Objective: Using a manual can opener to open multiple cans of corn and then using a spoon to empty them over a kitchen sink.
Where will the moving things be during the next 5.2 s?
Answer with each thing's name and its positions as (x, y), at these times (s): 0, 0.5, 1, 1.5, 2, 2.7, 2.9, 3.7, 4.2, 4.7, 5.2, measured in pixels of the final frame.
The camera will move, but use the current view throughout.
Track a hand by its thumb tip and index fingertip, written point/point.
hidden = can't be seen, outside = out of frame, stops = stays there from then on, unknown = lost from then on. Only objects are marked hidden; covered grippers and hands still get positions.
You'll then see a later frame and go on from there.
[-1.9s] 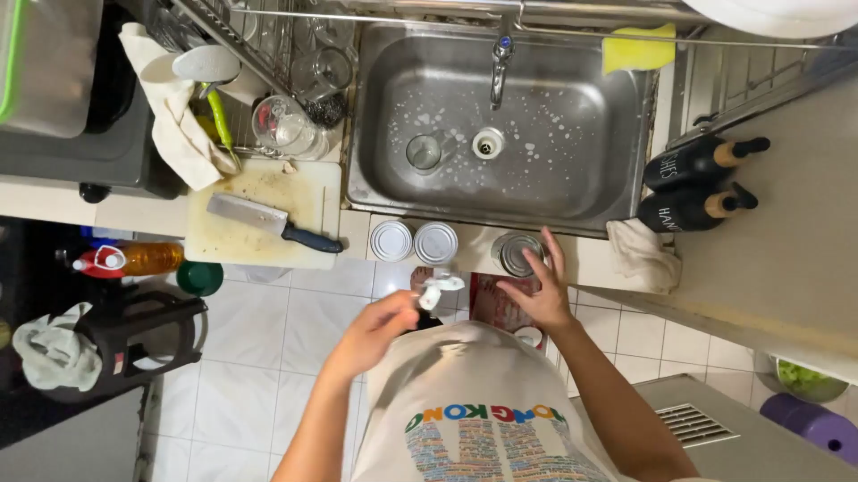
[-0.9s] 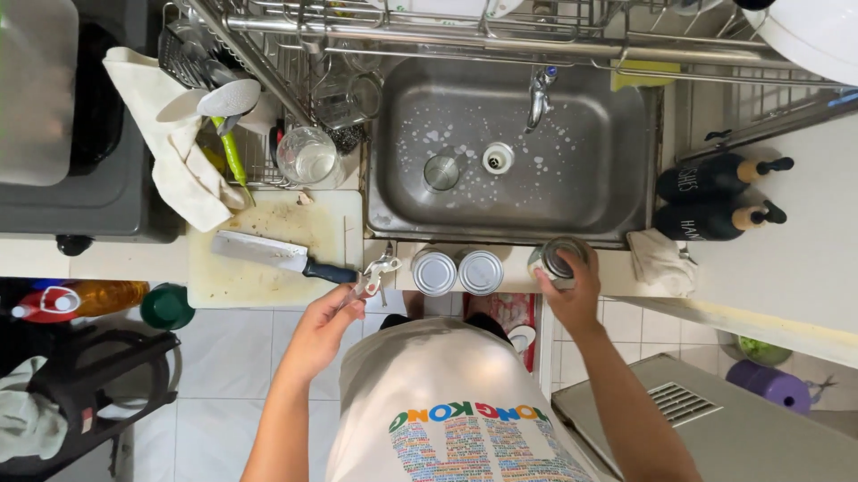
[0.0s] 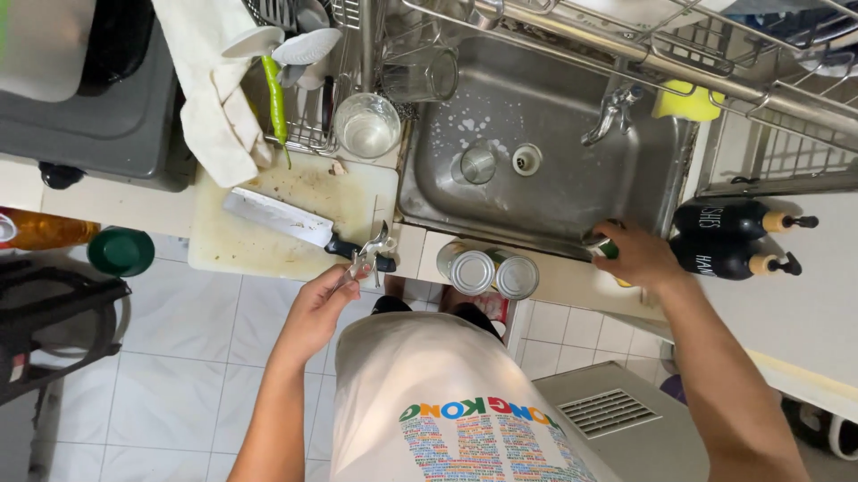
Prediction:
corn can with green and white label: (611, 254) (613, 250) (617, 247) (624, 249) (628, 248) stops
right hand: (594, 261)/(592, 234) (595, 256)/(586, 221) (600, 251)/(585, 220) (608, 259)/(597, 233) stops

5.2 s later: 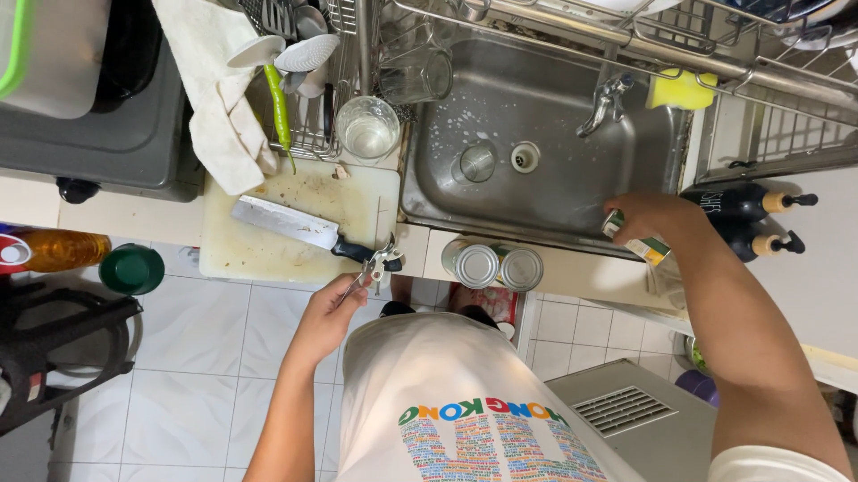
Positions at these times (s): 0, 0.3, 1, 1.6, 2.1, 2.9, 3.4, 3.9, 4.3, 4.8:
metal manual can opener: (373, 266) (373, 267) (373, 266) (373, 264) (375, 267) (375, 273) (372, 274) (373, 276) (394, 278) (526, 310)
corn can with green and white label: (635, 237) (635, 237) (636, 237) (631, 234) (625, 234) (627, 232) (634, 227) (636, 233) (643, 271) (647, 282)
left hand: (364, 294)/(365, 304) (365, 292)/(366, 304) (363, 294)/(366, 305) (364, 292)/(367, 301) (366, 291)/(370, 301) (364, 295)/(371, 301) (360, 301)/(366, 308) (359, 304)/(363, 314) (385, 306)/(380, 320) (528, 347)/(525, 347)
right hand: (616, 248)/(604, 215) (615, 248)/(604, 214) (618, 247)/(604, 212) (615, 244)/(599, 213) (608, 241)/(591, 213) (614, 241)/(598, 212) (627, 234)/(608, 205) (619, 243)/(608, 211) (629, 274)/(674, 250) (629, 294)/(701, 281)

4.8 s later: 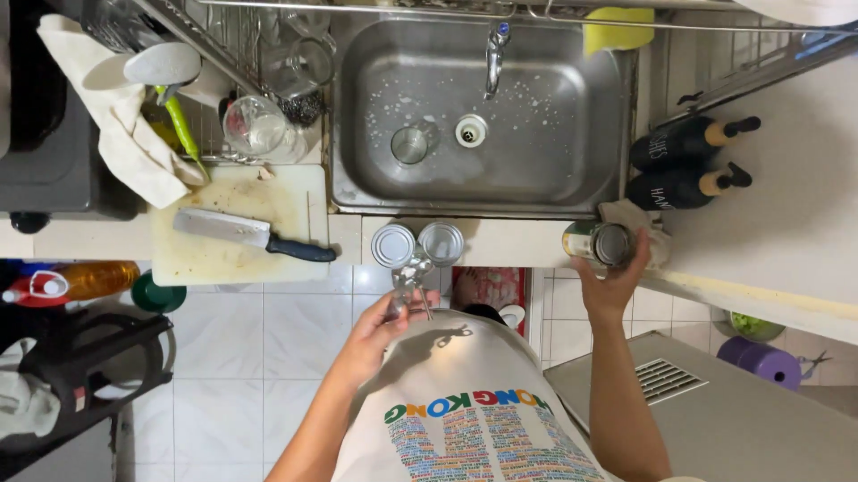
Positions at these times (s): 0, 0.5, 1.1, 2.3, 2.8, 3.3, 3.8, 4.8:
metal manual can opener: (409, 284) (456, 289) (478, 257) stops
left hand: (411, 321)/(412, 321) (452, 317)/(462, 318) (486, 279)/(486, 296) (476, 260)/(477, 281) (478, 260)/(479, 274) (476, 266)/(477, 290) (474, 267)/(475, 300) (472, 266)/(472, 285)
right hand: (573, 258)/(648, 233) (631, 242)/(640, 220) (492, 261)/(490, 250) (483, 256)/(480, 223) (490, 241)/(488, 229) (485, 231)/(492, 252) (492, 245)/(494, 250) (480, 265)/(488, 232)

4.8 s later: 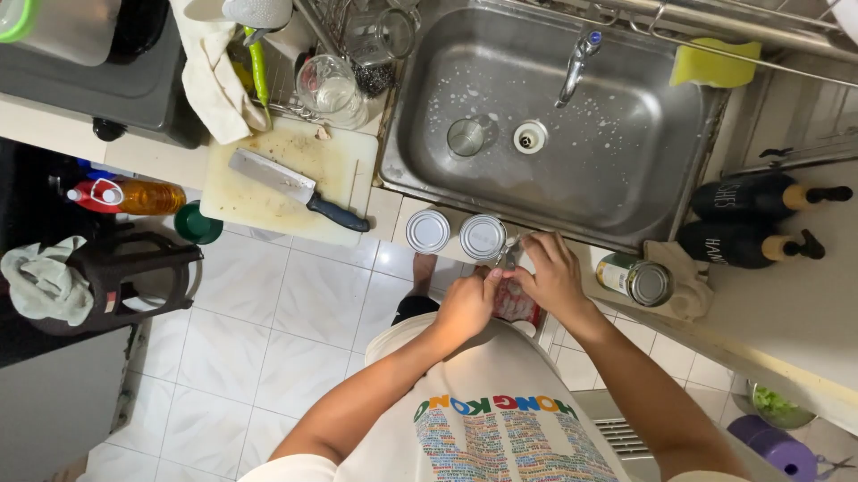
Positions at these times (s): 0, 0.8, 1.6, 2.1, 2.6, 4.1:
right hand: (505, 269)/(522, 239) (523, 257)/(523, 238) (527, 236)/(521, 241) (510, 268)/(525, 259) (533, 243)/(524, 244) (512, 276)/(532, 247)

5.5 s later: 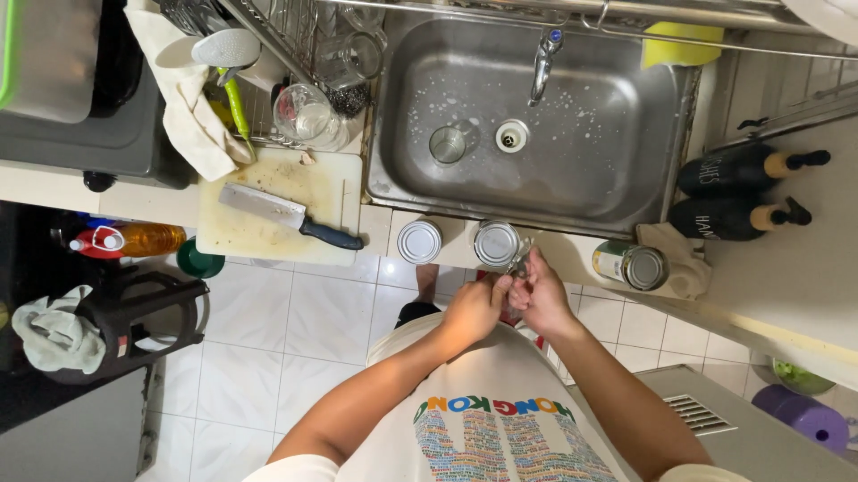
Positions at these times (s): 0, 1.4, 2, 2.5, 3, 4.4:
metal manual can opener: (516, 262) (525, 262) (530, 262) (528, 267) (526, 270) (393, 285)
left hand: (510, 273)/(502, 293) (514, 274)/(503, 297) (519, 278)/(509, 291) (519, 280)/(507, 294) (521, 278)/(506, 293) (384, 301)/(375, 316)
right hand: (534, 242)/(518, 280) (526, 275)/(536, 252) (547, 262)/(550, 254) (528, 285)/(543, 271) (545, 251)/(537, 283) (478, 250)/(506, 235)

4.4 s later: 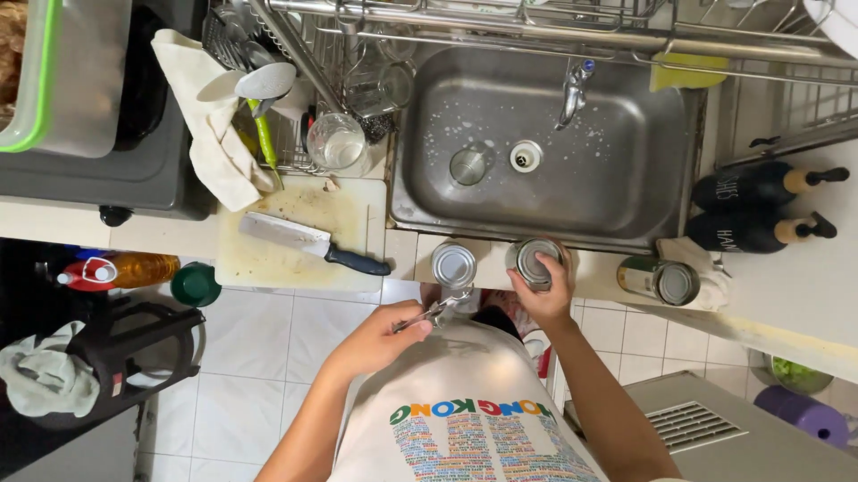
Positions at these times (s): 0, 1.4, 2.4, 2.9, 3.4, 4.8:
metal manual can opener: (436, 311) (394, 280) stops
corn can with yellow and green label: (538, 261) (597, 205) (615, 205) stops
left hand: (428, 328)/(419, 343) (384, 297)/(380, 312) stops
right hand: (508, 271)/(538, 254) (591, 225)/(581, 192) (613, 218)/(592, 182) (618, 219)/(594, 179) (620, 220)/(595, 181) (619, 225)/(597, 188)

